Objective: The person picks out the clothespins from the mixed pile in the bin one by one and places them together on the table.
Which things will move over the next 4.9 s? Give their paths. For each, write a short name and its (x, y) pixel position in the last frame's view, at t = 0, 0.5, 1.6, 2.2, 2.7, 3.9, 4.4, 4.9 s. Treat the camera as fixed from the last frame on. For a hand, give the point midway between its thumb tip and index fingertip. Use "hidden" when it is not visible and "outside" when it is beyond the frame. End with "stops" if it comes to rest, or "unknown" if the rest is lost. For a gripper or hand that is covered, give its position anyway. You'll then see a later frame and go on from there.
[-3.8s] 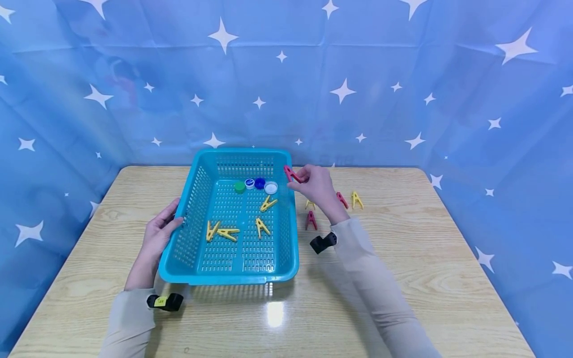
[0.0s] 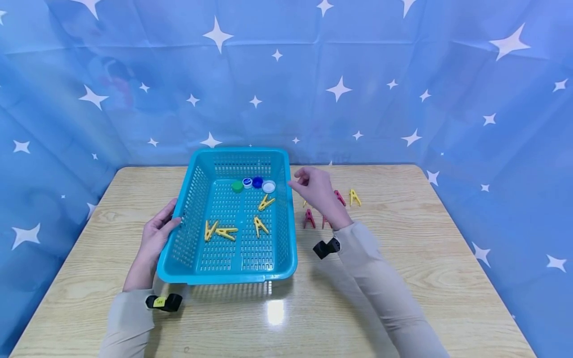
yellow clothespin: (226, 233) (226, 233) (226, 233) (226, 233) (224, 233) (223, 215) (229, 200) (242, 188)
right hand: (298, 181) (265, 182) (226, 208) (225, 225) (224, 234) (228, 217) (234, 202) (247, 191)

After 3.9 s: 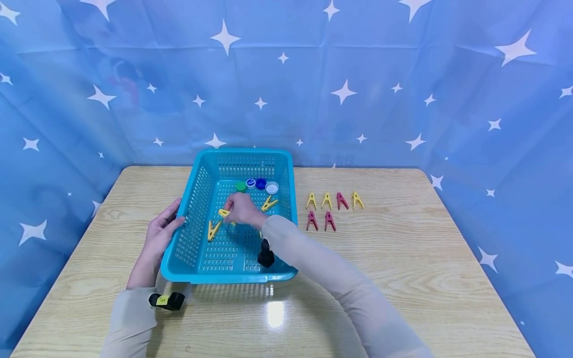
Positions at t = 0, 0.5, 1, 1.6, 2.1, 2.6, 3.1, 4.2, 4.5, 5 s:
yellow clothespin: (227, 215) (234, 201) (247, 188) (276, 182) (305, 184) (328, 195) (344, 210) (346, 216) stops
right hand: (232, 217) (238, 202) (251, 192) (280, 185) (309, 186) (333, 197) (349, 212) (351, 219) (352, 212) (341, 195)

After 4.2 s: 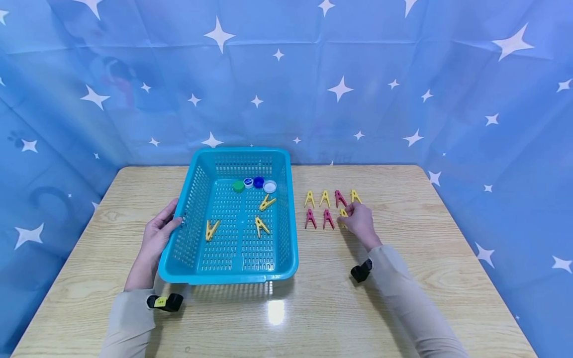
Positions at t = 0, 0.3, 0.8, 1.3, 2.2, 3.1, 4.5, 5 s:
right hand: (350, 217) (350, 210) (339, 193) (317, 176) (249, 180) (214, 210) (217, 227) (222, 226)

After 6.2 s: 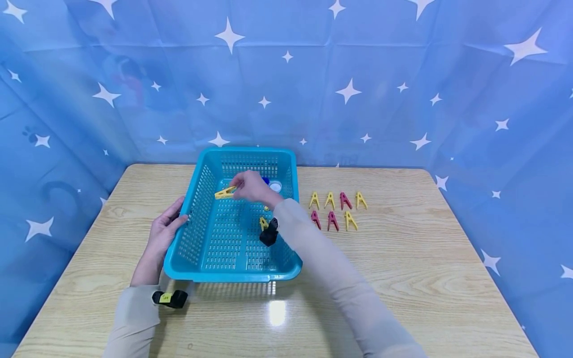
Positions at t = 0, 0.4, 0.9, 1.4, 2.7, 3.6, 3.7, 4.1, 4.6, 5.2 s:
yellow clothespin: (226, 193) (238, 180) (261, 173) (290, 173) (363, 194) (373, 216) (372, 217) stops
right hand: (238, 193) (251, 182) (273, 176) (301, 176) (374, 198) (381, 221) (381, 222) (379, 225) (378, 222) (360, 198)

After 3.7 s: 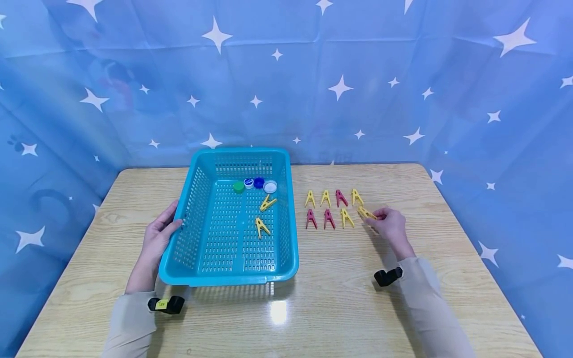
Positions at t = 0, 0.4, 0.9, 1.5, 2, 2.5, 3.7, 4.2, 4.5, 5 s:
yellow clothespin: (267, 204) (267, 204) (267, 204) (267, 204) (267, 204) (267, 204) (267, 204) (264, 206) (258, 208) (240, 210)
right hand: (377, 219) (375, 222) (374, 219) (355, 195) (324, 182) (291, 176) (265, 192) (266, 196) (263, 197) (250, 200)

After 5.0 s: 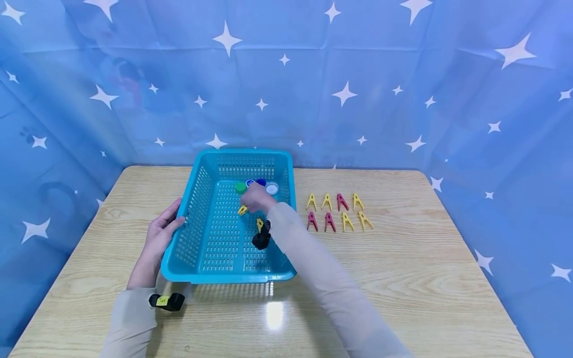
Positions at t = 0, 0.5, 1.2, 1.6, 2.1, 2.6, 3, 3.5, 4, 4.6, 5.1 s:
yellow clothespin: (244, 210) (243, 206) (240, 207) (238, 205) (232, 191) (235, 177) (247, 171) (270, 169) (303, 176) (333, 197) (338, 224)
right hand: (253, 200) (251, 194) (250, 202) (248, 204) (242, 192) (245, 177) (257, 172) (278, 173) (310, 179) (340, 201) (346, 228)

